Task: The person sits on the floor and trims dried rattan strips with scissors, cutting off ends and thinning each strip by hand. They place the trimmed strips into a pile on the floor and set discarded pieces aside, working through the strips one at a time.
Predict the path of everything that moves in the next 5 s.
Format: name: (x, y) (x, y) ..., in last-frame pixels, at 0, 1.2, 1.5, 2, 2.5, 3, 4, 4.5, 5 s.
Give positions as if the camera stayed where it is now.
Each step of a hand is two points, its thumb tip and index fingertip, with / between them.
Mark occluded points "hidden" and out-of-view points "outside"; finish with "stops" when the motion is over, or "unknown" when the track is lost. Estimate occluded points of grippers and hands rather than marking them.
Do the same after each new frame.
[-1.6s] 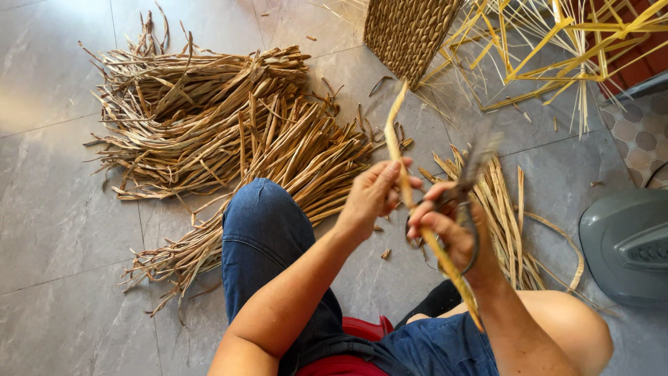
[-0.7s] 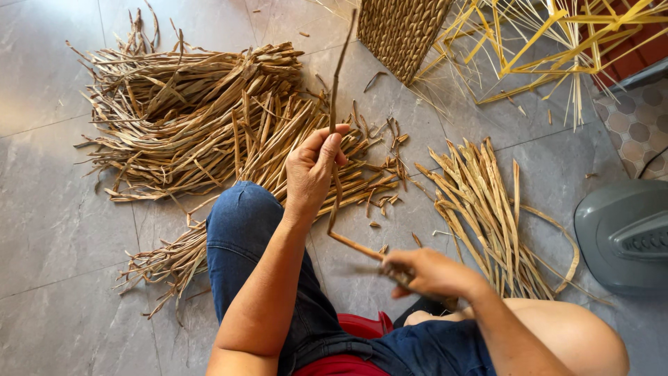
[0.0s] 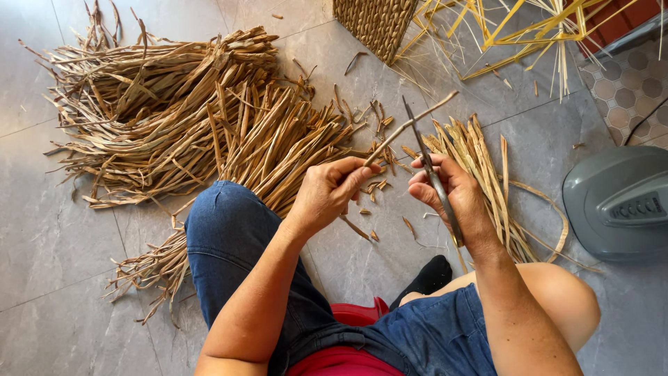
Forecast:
large metal scissors: (431, 173) (486, 144) (539, 184) (544, 175) (488, 172) (497, 123) (453, 140) (432, 152) (392, 169)
dried tan rattan strip: (365, 167) (464, 148) (521, 190) hidden hidden hidden hidden hidden hidden
dried tan rattan strip: hidden hidden hidden hidden hidden (408, 123) (404, 164) (387, 164) (373, 164)
left hand: (369, 169)/(378, 168) (426, 264)/(446, 238) (393, 244)/(399, 231) (333, 189)/(328, 178) (322, 170)/(324, 163) (398, 147)/(401, 139) (398, 173)/(401, 170) (387, 168)/(390, 162) (372, 158)/(374, 156)
right hand: (410, 189)/(416, 168) (476, 165)/(484, 143) (538, 192)/(541, 174) (528, 198)/(551, 173) (488, 194)/(499, 168) (459, 141)/(483, 114) (411, 164)/(428, 137) (397, 174)/(420, 134) (367, 203)/(389, 157)

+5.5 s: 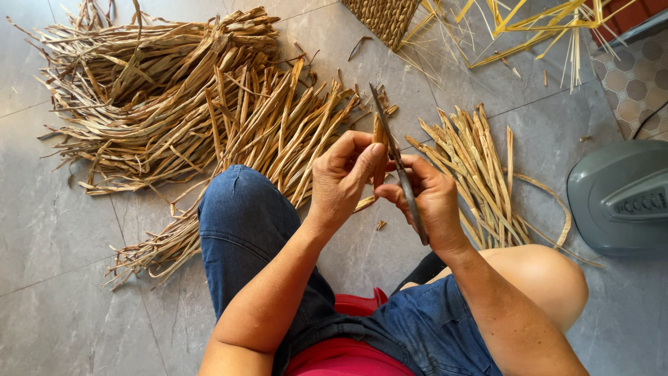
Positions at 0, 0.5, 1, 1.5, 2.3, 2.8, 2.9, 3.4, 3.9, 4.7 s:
large metal scissors: (398, 162) (441, 146) (593, 136) (556, 121) (419, 158) (445, 143) (454, 142) (659, 231) (580, 194) (557, 161)
dried tan rattan strip: (379, 157) (405, 157) (448, 156) (413, 186) (358, 223) (378, 237) (381, 227) (426, 128) (426, 128) (452, 76)
left hand: (377, 148)/(382, 146) (390, 157)/(396, 168) (311, 137)/(325, 138) (269, 127)/(287, 114) (375, 186)/(374, 183) (366, 168)/(375, 170) (362, 164)/(374, 167) (380, 210)/(370, 197) (381, 170)/(373, 154) (407, 143)/(403, 129)
right hand: (378, 189)/(386, 164) (404, 161)/(421, 144) (558, 131)/(571, 119) (514, 138)/(553, 120) (410, 192)/(420, 149) (423, 161)/(429, 149) (435, 155)/(441, 147) (660, 165)/(661, 162) (551, 197)/(566, 185) (525, 166)/(545, 148)

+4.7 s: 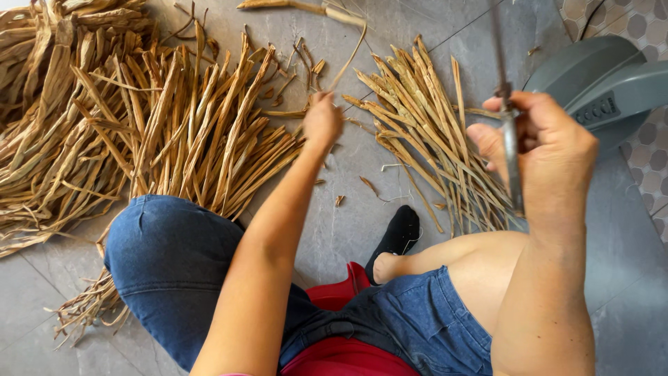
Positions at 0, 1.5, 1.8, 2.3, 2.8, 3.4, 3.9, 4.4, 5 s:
large metal scissors: (507, 113) (432, 66) (480, 24) (386, 104) (354, 137) (341, 145) (341, 145) (350, 134) (612, 78)
dried tan rattan strip: hidden (263, 64) (375, 64) (330, 183) (302, 189) (311, 211) (311, 212) (311, 209) (441, 119)
left hand: (343, 102)/(336, 85) (260, 87)/(268, 88) (327, 162)/(340, 163) (318, 157)/(302, 123) (297, 130)/(306, 110) (299, 137)/(311, 124) (303, 133)/(312, 124) (299, 134)/(305, 120) (345, 150)/(379, 140)
right hand: (471, 126)/(491, 98) (394, 92)/(414, 58) (428, 60)/(446, 25) (339, 148)/(355, 112) (322, 183)/(336, 120) (313, 196)/(330, 131) (313, 186)/(330, 144) (318, 177)/(331, 140) (580, 56)/(582, 50)

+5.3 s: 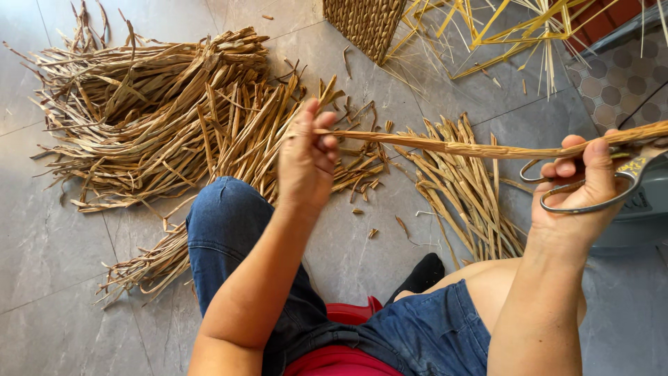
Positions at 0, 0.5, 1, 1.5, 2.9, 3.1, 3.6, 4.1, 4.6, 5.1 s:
large metal scissors: (626, 167) (632, 174) (498, 153) (388, 183) (515, 201) (518, 217) (470, 206) (440, 188) (450, 147) (483, 135)
dried tan rattan strip: (470, 149) (422, 165) (371, 183) (368, 143) (482, 179) hidden hidden hidden hidden hidden
dried tan rattan strip: hidden hidden hidden hidden hidden hidden hidden (306, 183) (381, 109) (433, 155)
left hand: (304, 116)/(317, 104) (201, 112)/(218, 90) (297, 132)/(316, 127) (362, 170)/(366, 159) (392, 273)/(402, 255) (365, 244)/(365, 230) (300, 179)/(297, 172) (306, 179)/(302, 177) (380, 121)/(378, 108) (421, 165)/(425, 156)
right hand: (598, 145)/(611, 141) (594, 158)/(611, 150) (475, 168)/(500, 144) (379, 221)/(389, 174) (513, 210)/(507, 191) (515, 232)/(514, 212) (478, 228)/(475, 195) (466, 213)/(449, 178) (434, 171)/(450, 140) (438, 152)/(464, 126)

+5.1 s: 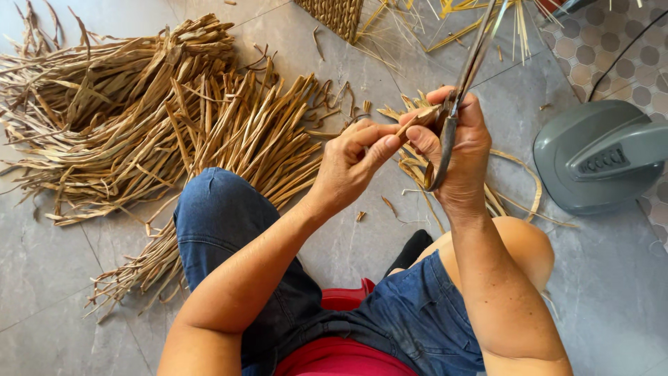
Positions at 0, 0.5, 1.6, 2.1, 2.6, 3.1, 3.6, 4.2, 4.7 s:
large metal scissors: (452, 107) (446, 108) (384, 134) (383, 136) (401, 123) (527, 104) (452, 147) (432, 126) (435, 122)
dried tan rattan strip: (405, 132) (397, 144) (367, 179) (362, 185) (362, 170) (443, 119) (360, 161) (347, 136) (335, 140)
left hand: (394, 142)/(399, 133) (401, 152)/(398, 140) (360, 110)/(359, 116) (357, 109)/(357, 118) (369, 118)/(365, 115) (395, 152)/(417, 175) (268, 73)/(281, 64) (347, 148)/(352, 147) (336, 148)/(338, 147)
right hand: (409, 128)/(433, 99) (404, 138)/(433, 98) (360, 174)/(379, 130) (364, 169)/(374, 139) (377, 145)/(381, 130) (474, 108)/(497, 90) (428, 155)/(430, 136) (412, 153)/(425, 118) (411, 140)/(420, 119)

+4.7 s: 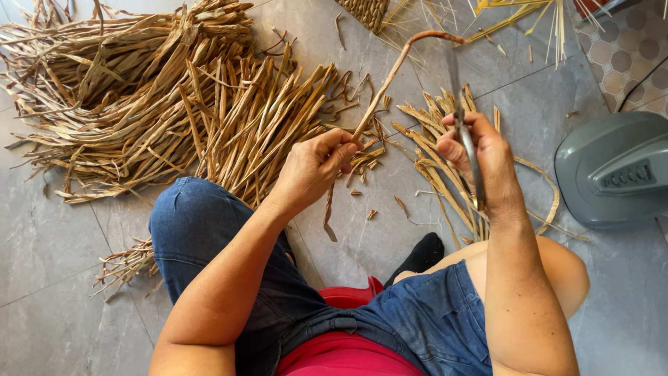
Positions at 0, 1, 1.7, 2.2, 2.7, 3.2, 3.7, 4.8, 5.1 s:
large metal scissors: (461, 125) (404, 152) (497, 161) (498, 165) (468, 172) (501, 112) (473, 128) (392, 152) (389, 157)
dried tan rattan strip: (355, 138) (397, 162) (472, 133) hidden hidden hidden hidden hidden hidden
dried tan rattan strip: hidden hidden hidden hidden (307, 161) (409, 98) (403, 168) (378, 189) (379, 193)
left hand: (356, 147)/(357, 145) (394, 187)/(394, 178) (380, 230)/(384, 219) (325, 179)/(324, 174) (306, 163)/(303, 163) (391, 120)/(400, 120) (400, 174)/(398, 161) (369, 147)/(368, 139) (367, 145)/(366, 140)
right hand: (435, 143)/(444, 121) (396, 156)/(393, 164) (500, 168)/(499, 152) (497, 189)/(507, 165) (468, 193)/(480, 165) (459, 130)/(488, 104) (421, 149)/(452, 120) (370, 199)/(394, 144) (364, 200)/(389, 148)

